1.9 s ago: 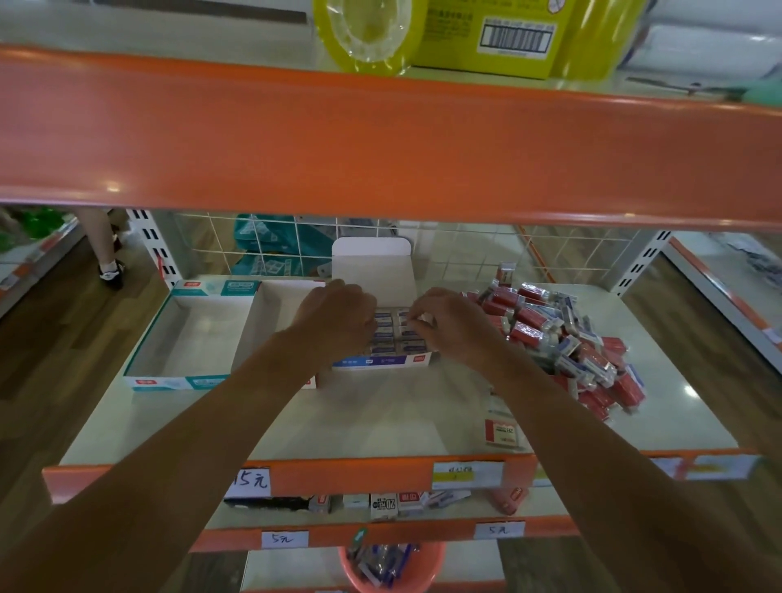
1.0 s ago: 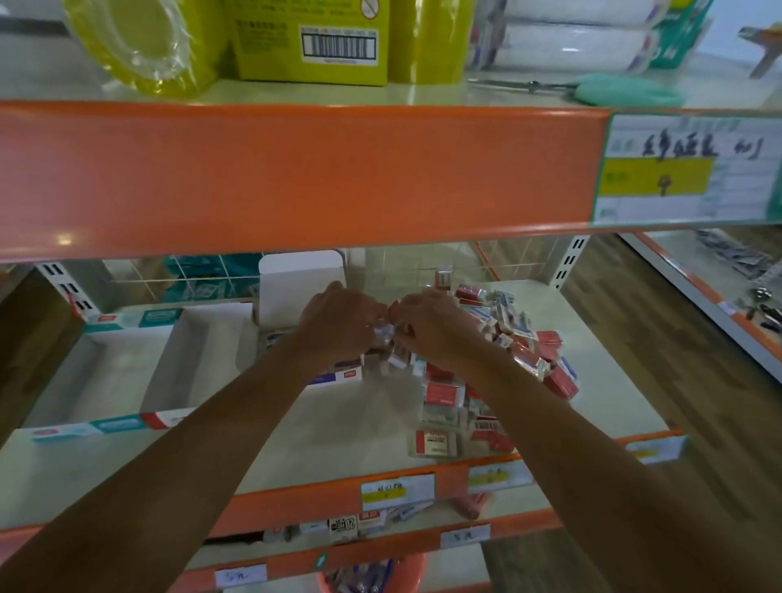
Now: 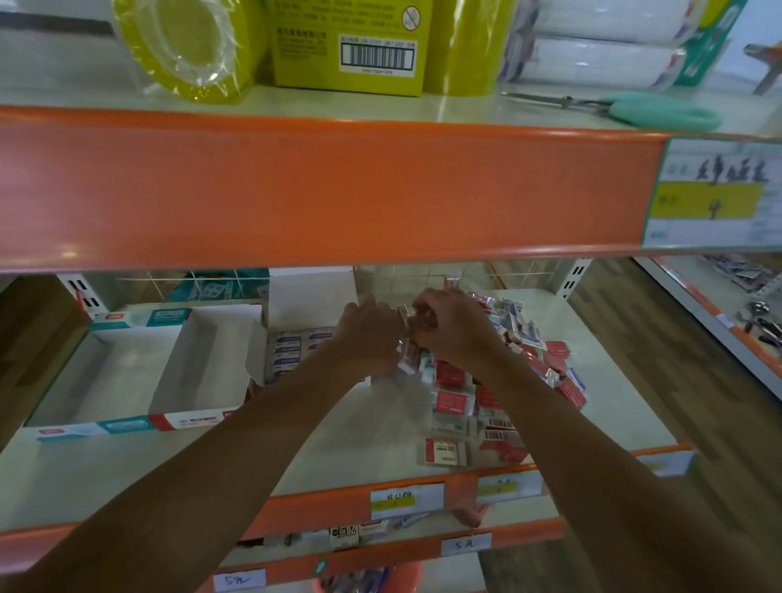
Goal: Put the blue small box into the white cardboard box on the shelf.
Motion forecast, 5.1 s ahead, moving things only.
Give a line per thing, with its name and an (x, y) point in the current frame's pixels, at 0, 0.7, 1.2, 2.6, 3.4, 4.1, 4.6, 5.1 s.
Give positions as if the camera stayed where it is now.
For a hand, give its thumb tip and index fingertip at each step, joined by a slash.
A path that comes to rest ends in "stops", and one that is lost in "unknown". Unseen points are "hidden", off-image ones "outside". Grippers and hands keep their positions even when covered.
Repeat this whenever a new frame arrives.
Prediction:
small blue box: hidden (336, 301) (315, 342) (322, 349) hidden hidden hidden hidden
small blue box: (409, 314) (388, 290) (339, 341) (349, 347) hidden hidden hidden hidden
small blue box: hidden hidden hidden hidden hidden hidden (458, 331) (325, 307)
small blue box: hidden hidden hidden hidden hidden (527, 347) (489, 320) (379, 304)
left hand: (396, 344)/(393, 328) (339, 316)/(347, 290) (307, 345)/(312, 330) (323, 362)/(327, 347) (400, 322)/(394, 328) (512, 376)/(519, 369) (467, 349)/(464, 338) (348, 322)/(337, 309)
right hand: (410, 320)/(416, 306) (381, 297)/(378, 286) (346, 333)/(338, 329) (355, 361)/(358, 352) (416, 335)/(422, 324) (518, 357)/(507, 343) (480, 329)/(491, 317) (371, 317)/(366, 299)

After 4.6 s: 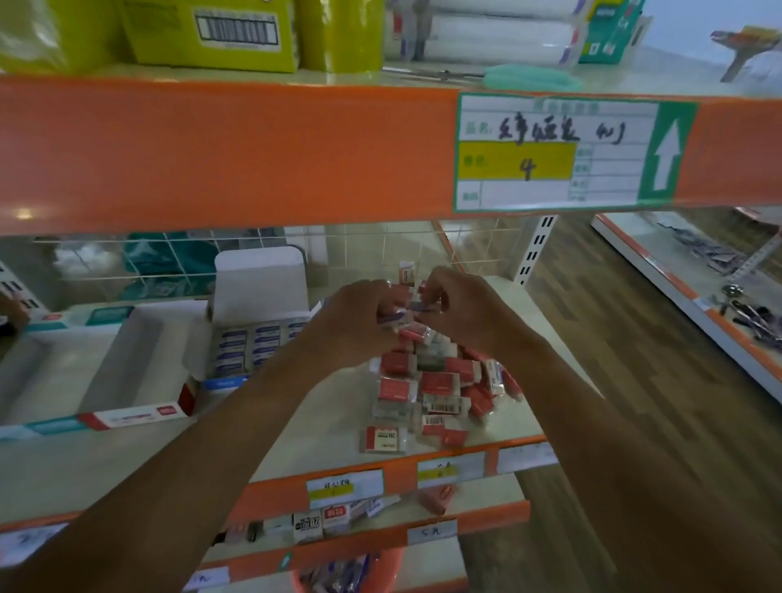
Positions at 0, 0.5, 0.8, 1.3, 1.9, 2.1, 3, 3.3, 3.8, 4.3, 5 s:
small blue box: (391, 318) (257, 299) (242, 334) (232, 367) (236, 370) hidden hidden hidden hidden hidden hidden
small blue box: (426, 306) (314, 294) (264, 330) (267, 359) (268, 363) hidden hidden hidden hidden hidden hidden
left hand: (402, 335)/(396, 324) (281, 314)/(270, 301) (243, 340)/(238, 333) (229, 360)/(229, 340) (233, 363)/(235, 339) (232, 362)/(233, 341) (258, 359)/(246, 334) (258, 333)/(247, 323) (359, 305)/(345, 323) (408, 321)/(401, 330) (481, 349)/(480, 351)
right hand: (419, 316)/(428, 303) (305, 307)/(300, 290) (272, 331)/(272, 325) (278, 343)/(281, 350) (274, 353)/(280, 353) (268, 355)/(274, 356) (274, 363)/(273, 349) (278, 338)/(287, 333) (393, 318)/(400, 323) (457, 330)/(448, 329) (513, 365)/(514, 350)

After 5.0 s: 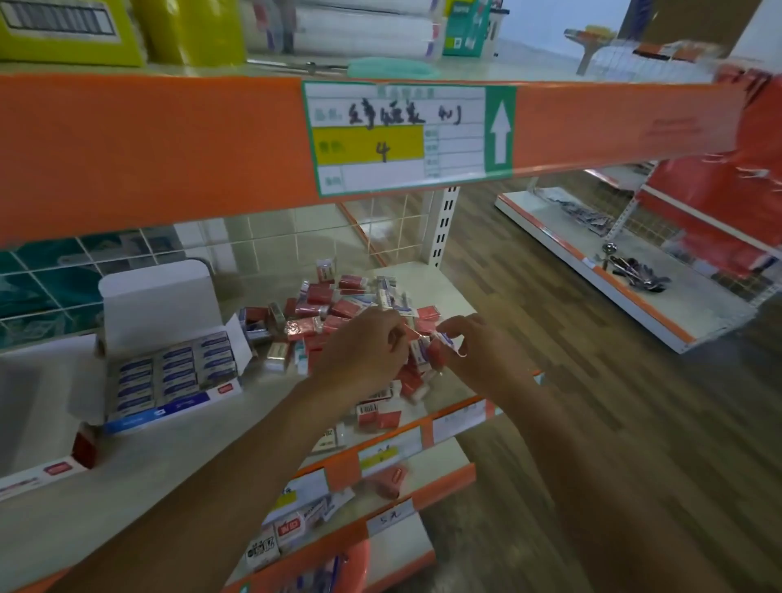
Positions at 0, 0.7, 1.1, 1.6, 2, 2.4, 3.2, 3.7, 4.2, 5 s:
small blue box: hidden hidden (426, 335) (356, 330) (197, 344) (172, 368) hidden hidden hidden hidden
small blue box: (451, 342) hidden hidden (372, 329) (226, 330) (205, 355) (206, 355) (206, 350) hidden hidden
left hand: (404, 331)/(404, 334) (412, 339)/(413, 337) (435, 337)/(423, 324) (370, 332)/(370, 315) (206, 343)/(214, 335) (153, 355)/(168, 358) (171, 359)/(180, 357) (197, 357)/(186, 352) (201, 369)/(185, 348) (311, 314)/(318, 311)
right hand: (436, 341)/(436, 327) (419, 346)/(423, 341) (434, 325)/(438, 332) (375, 326)/(368, 324) (243, 347)/(243, 344) (222, 360)/(225, 361) (224, 372)/(226, 368) (216, 359)/(220, 346) (211, 371)/(207, 341) (341, 308)/(334, 304)

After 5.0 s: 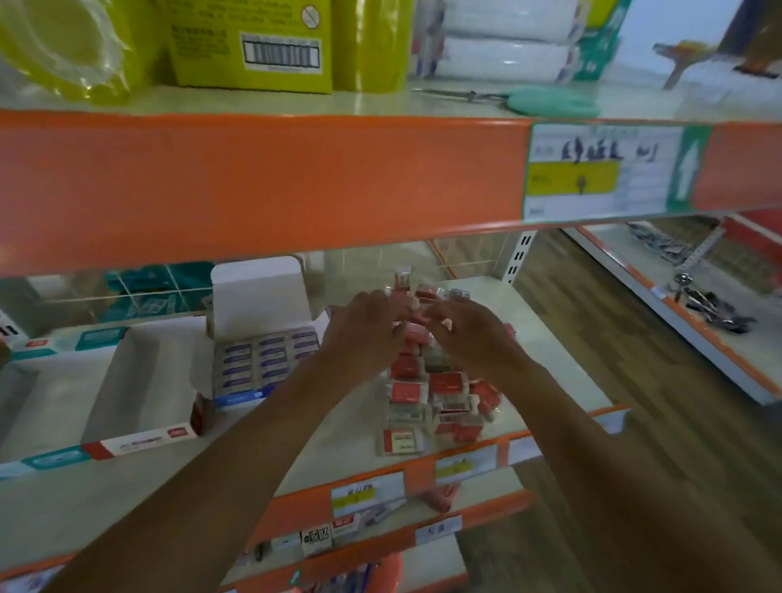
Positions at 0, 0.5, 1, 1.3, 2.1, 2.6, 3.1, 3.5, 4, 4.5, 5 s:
white cardboard box with open lid: (265, 350) (265, 350) (265, 350) (265, 350) (265, 350) (265, 350) (265, 350) (265, 350) (265, 350) (267, 358) (278, 381)
small blue box: hidden hidden hidden hidden (490, 305) (346, 294) (239, 321) (246, 338) (240, 341) hidden hidden
small blue box: hidden hidden hidden (514, 350) (527, 315) (399, 292) (282, 312) (271, 333) (268, 336) hidden hidden
left hand: (402, 320)/(406, 318) (487, 331)/(486, 331) (487, 323)/(491, 318) (488, 329)/(475, 325) (488, 307)/(495, 290) (359, 308)/(356, 297) (242, 319)/(238, 309) (244, 336)/(244, 331) (243, 335)/(240, 329) (241, 340)/(241, 337) (239, 358)/(241, 360)
right hand: (429, 317)/(420, 312) (520, 348)/(509, 334) (521, 355)/(522, 348) (515, 349)/(510, 340) (521, 317)/(522, 312) (403, 292)/(402, 285) (280, 316)/(284, 303) (267, 334)/(279, 324) (270, 331)/(280, 326) (270, 340)/(277, 332) (281, 362)/(284, 356)

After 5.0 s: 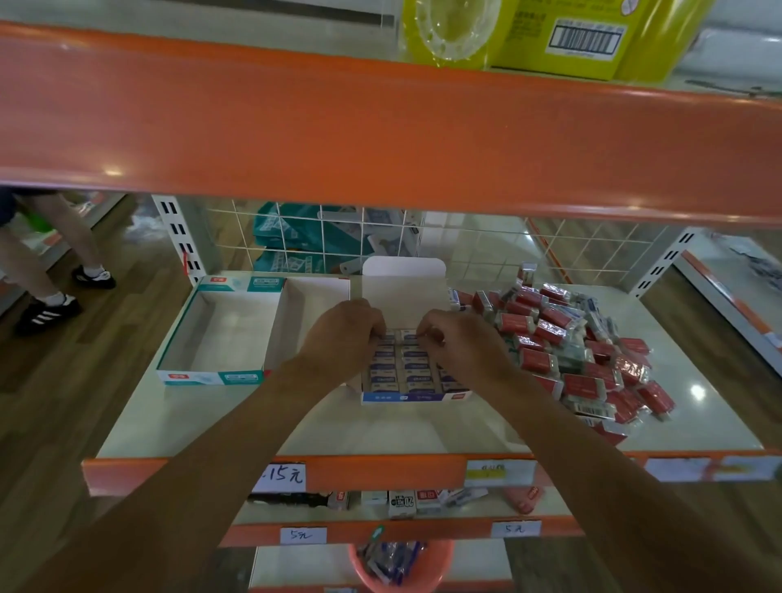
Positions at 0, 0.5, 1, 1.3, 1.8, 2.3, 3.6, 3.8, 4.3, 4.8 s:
small blue box: hidden hidden hidden hidden hidden (448, 274) (394, 344) (388, 343) stops
small blue box: hidden hidden hidden hidden (494, 294) (484, 289) (446, 337) stops
left hand: (386, 323)/(384, 325) (398, 323)/(395, 319) (464, 296)/(459, 299) (459, 297)/(451, 292) (467, 300)/(454, 285) (450, 289)/(458, 264) (400, 331)/(386, 330) (396, 333)/(381, 328) (394, 335)/(386, 331) (410, 344)/(405, 336)
right hand: (420, 334)/(421, 328) (433, 330)/(427, 324) (483, 313)/(477, 307) (477, 313)/(467, 300) (493, 302)/(498, 291) (482, 292)/(476, 282) (442, 335)/(446, 327) (442, 335)/(443, 329) stops

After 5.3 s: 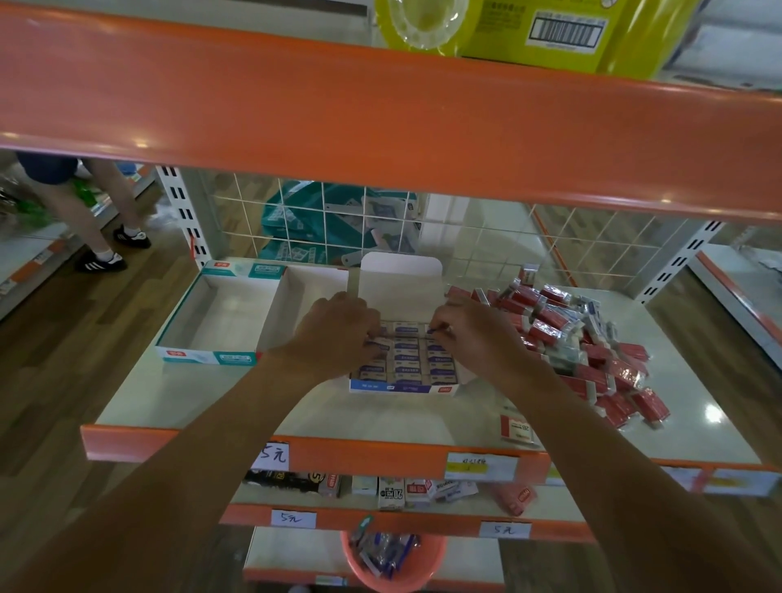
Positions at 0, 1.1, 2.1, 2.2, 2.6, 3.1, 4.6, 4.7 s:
small blue box: hidden hidden (485, 300) (485, 300) (484, 300) hidden (402, 324) (406, 324)
small blue box: hidden hidden (569, 297) (566, 300) (533, 301) (536, 306) (430, 323) (431, 325)
left hand: (388, 339)/(379, 327) (477, 293)/(467, 300) (479, 309)/(469, 307) (480, 311)/(471, 307) (478, 305)/(471, 302) (484, 302)/(480, 300) (393, 320)/(395, 314) (401, 319)/(400, 317)
right hand: (433, 328)/(432, 325) (516, 304)/(511, 298) (573, 312)/(577, 287) (562, 310)/(566, 288) (539, 312)/(539, 284) (536, 318)/(539, 293) (432, 331)/(431, 317) (435, 335)/(434, 321)

